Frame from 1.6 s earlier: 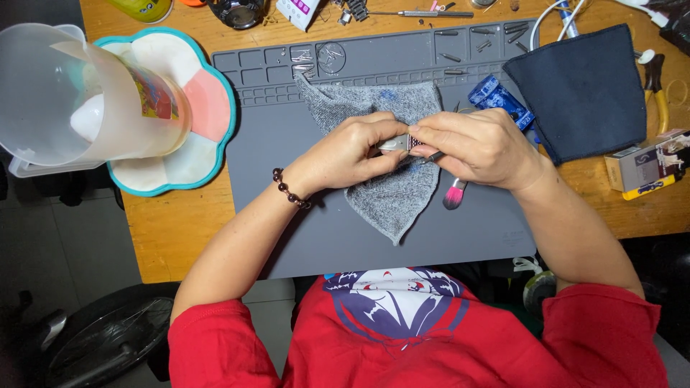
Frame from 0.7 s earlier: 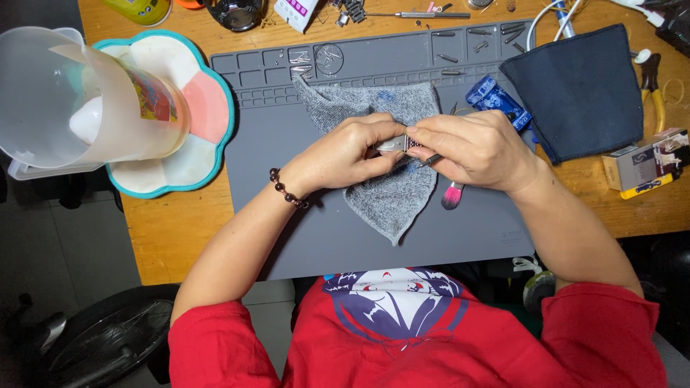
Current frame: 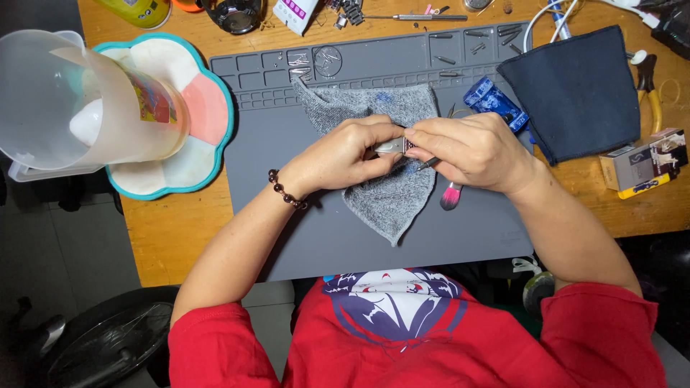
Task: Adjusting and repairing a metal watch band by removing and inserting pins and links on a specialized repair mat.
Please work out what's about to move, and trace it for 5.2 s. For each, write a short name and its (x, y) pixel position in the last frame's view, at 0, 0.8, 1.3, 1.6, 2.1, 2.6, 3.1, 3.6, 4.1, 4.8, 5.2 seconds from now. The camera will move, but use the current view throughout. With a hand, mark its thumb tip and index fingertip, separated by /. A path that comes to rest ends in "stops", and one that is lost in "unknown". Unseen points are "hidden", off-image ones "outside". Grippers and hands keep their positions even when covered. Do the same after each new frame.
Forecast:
metal link-band wristwatch: (399, 145) (398, 145) (401, 142) (406, 136) (407, 130) (401, 138) (400, 139) (415, 125) (429, 116) (422, 115) (412, 115)
dark precision screwdriver: (429, 163) (427, 165) (423, 160) (425, 147) (423, 133) hidden hidden hidden hidden (451, 125) (449, 110)
left hand: (396, 157)/(404, 148) (396, 155)/(398, 152) (400, 146)/(408, 152) (400, 132)/(408, 142) (396, 123)/(405, 135) (395, 128)/(402, 139) (396, 128)/(399, 143) (411, 111)/(410, 129) (426, 106)/(425, 124) (428, 118)/(434, 123) (422, 107)/(417, 124)
right hand: (412, 148)/(408, 136) (411, 149)/(408, 135) (409, 153)/(410, 140) (412, 137)/(410, 123) (428, 131)/(414, 114) (417, 138)/(401, 131) (417, 141)/(401, 133) (437, 127)/(418, 112) (446, 120)/(431, 106) (436, 120)/(433, 108) (455, 113)/(444, 97)

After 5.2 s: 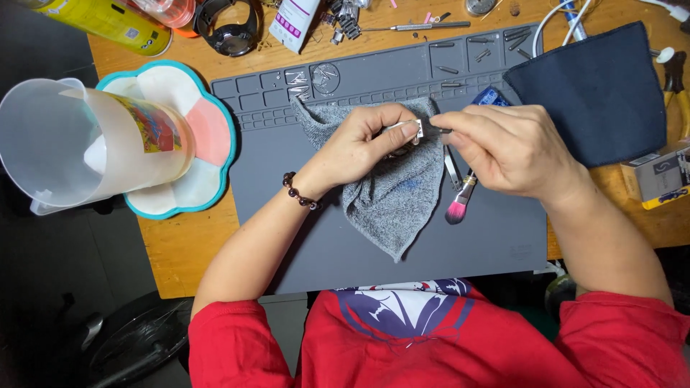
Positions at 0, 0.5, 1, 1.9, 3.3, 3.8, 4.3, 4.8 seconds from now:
metal link-band wristwatch: (408, 135) (405, 141) (409, 141) (402, 140) hidden hidden (339, 139) (410, 149)
gray cloth: (386, 181) (386, 181) (386, 181) (386, 181) hidden (375, 160) (316, 207) (334, 232)
dark precision screwdriver: (444, 130) hidden hidden (418, 141) (426, 107) (488, 190) (382, 235) (444, 162)
left hand: (416, 127)/(414, 143) (412, 121)/(417, 141) (415, 125)/(417, 144) (395, 137)/(390, 150) unknown
right hand: (450, 134)/(439, 117) (438, 136)/(424, 130) (436, 142)/(423, 136) (406, 144)/(397, 127) (398, 125)/(429, 109) (401, 196)/(400, 196) (330, 257)/(313, 255) (417, 163)/(414, 130)

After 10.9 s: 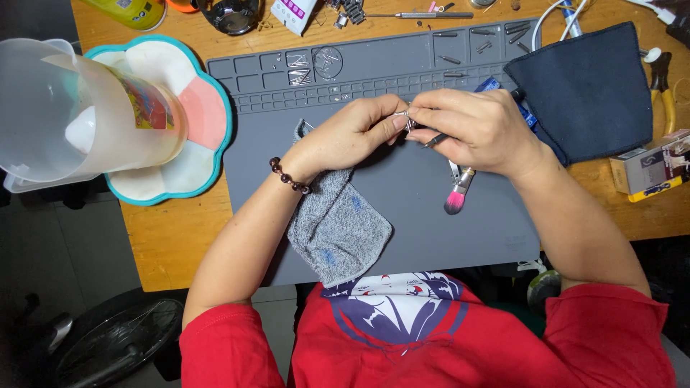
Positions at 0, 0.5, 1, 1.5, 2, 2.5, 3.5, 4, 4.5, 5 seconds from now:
dark precision screwdriver: (437, 140) (438, 137) (439, 141) (440, 143) (442, 144) (443, 144) stops
left hand: (407, 116)/(399, 138) (408, 122)/(398, 140) (405, 119)/(399, 138) (405, 116)/(400, 135) (405, 118)/(401, 136) (407, 121)/(399, 139) (410, 122)/(401, 142) (409, 124)/(405, 139) (407, 127)/(408, 141) (410, 131)/(409, 142)

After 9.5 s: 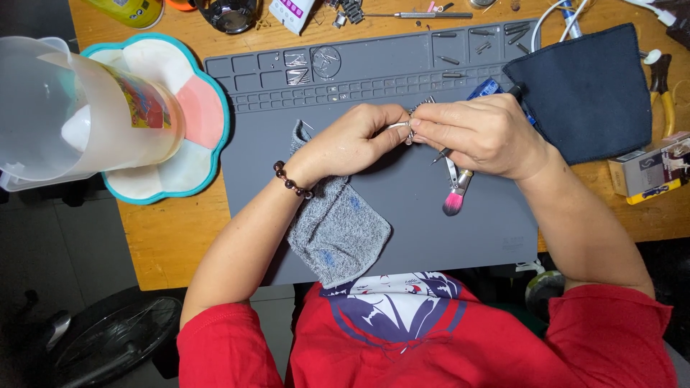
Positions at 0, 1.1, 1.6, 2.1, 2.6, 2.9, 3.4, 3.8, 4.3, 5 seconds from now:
metal link-band wristwatch: (409, 127) (428, 133) (420, 128) (424, 128) (424, 137) (422, 139) (420, 133) (421, 130) (420, 133) (409, 117)
dark precision screwdriver: (445, 153) (493, 129) (480, 119) (484, 135) (489, 147) (478, 132) (479, 126) (475, 123) (470, 123) (547, 84)
left hand: (407, 124)/(402, 144) (427, 145)/(443, 156) (419, 136)/(430, 156) (423, 145)/(430, 159) (426, 157)/(424, 172) (417, 150)/(421, 166) (417, 144)/(422, 162) (415, 131)/(421, 153) (414, 124)/(422, 149) (386, 109)/(406, 112)
right hand: (422, 134)/(415, 126) (432, 137)/(436, 132) (429, 134)/(431, 127) (425, 149)/(428, 134) (432, 158)/(427, 142) (429, 145)/(426, 133) (425, 141)/(425, 130) (419, 139)/(423, 127) (419, 133)/(418, 124) (523, 74)/(519, 75)

